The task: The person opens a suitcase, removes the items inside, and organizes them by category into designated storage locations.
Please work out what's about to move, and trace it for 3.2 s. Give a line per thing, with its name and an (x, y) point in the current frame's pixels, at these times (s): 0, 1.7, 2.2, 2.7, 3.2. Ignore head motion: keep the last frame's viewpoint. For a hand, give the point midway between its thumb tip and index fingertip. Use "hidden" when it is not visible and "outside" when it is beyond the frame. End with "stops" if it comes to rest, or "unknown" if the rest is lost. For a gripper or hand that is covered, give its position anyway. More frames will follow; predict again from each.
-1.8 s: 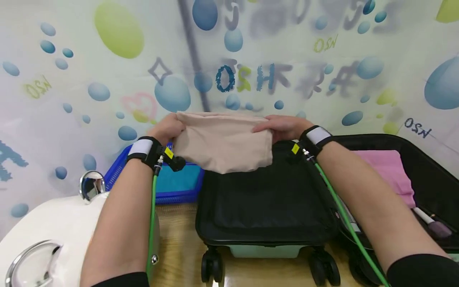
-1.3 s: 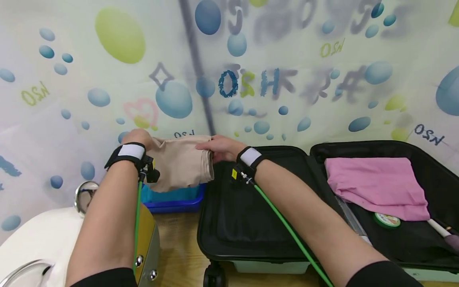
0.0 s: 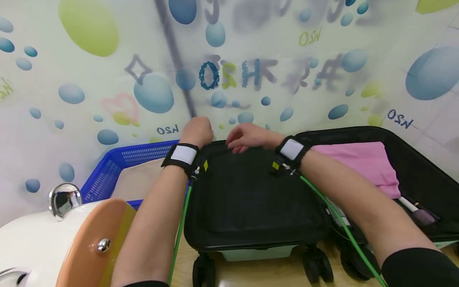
folded pink cloth: (362, 166) (356, 169) (360, 171) (365, 174) (303, 148)
right hand: (235, 145) (375, 153) unknown

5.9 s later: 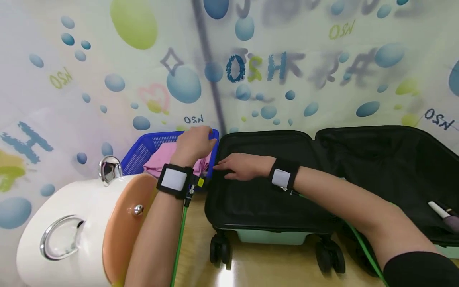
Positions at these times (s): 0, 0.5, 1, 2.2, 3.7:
orange drawer with silver knob: (125, 223) (125, 223) (125, 223) (125, 223) (180, 215)
left hand: (218, 140) (168, 173) (70, 213) (126, 225) (125, 225)
right hand: (225, 174) (235, 195) (204, 222) (192, 221) (205, 204)

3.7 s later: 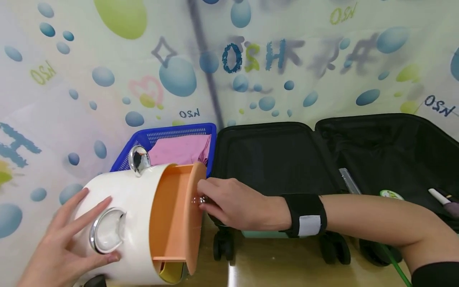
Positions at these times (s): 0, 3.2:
orange drawer with silver knob: (179, 215) (189, 217)
makeup brush with white handle: (445, 202) (360, 136)
right hand: (205, 204) (369, 146)

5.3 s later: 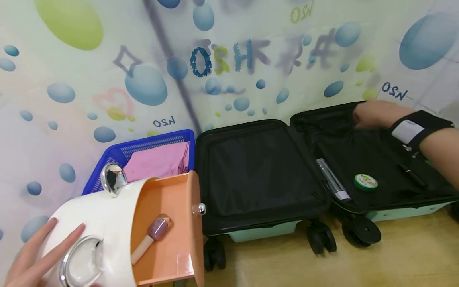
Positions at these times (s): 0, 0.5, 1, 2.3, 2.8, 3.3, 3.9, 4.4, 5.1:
orange drawer with silver knob: (169, 230) (169, 230) (169, 230) (169, 230) (169, 230) (168, 229) (151, 233) (137, 235) (112, 238)
black lipstick tube: (414, 175) hidden hidden (171, 249) (166, 245) (174, 234) hidden hidden hidden
yellow drawer with silver knob: (153, 286) (153, 286) (153, 286) (153, 286) (153, 286) (153, 286) (153, 286) (153, 286) (159, 244)

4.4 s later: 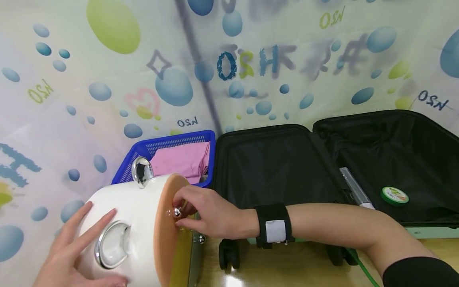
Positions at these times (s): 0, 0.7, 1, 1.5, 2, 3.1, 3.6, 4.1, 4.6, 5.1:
orange drawer with silver knob: (167, 227) (146, 231) stops
yellow drawer with silver knob: (183, 255) (183, 238) (186, 232) (185, 233) (182, 236) stops
small round green tin: (394, 195) (394, 195) (394, 195) (394, 195) (394, 195) (394, 195) (394, 195) (385, 188) (300, 153) (179, 236)
left hand: (125, 243) (120, 244) (118, 244) (108, 247) (104, 252) (91, 255) (90, 257) (90, 258) (94, 256) (97, 254)
right hand: (181, 219) (192, 232) (203, 230) (215, 229) (213, 231) (249, 204) unknown

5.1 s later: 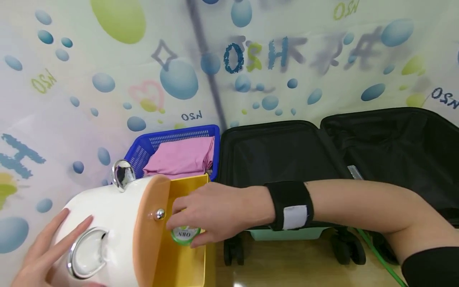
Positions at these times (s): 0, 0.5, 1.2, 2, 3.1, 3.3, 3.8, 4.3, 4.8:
yellow drawer with silver knob: (186, 251) (186, 251) (186, 251) (188, 229) (169, 235) stops
small round green tin: (185, 234) (183, 252) (189, 245) (189, 245) hidden hidden hidden hidden hidden
right hand: (188, 240) (190, 249) (194, 233) (220, 226) (180, 231) (190, 237) (193, 250) (198, 248) (199, 247)

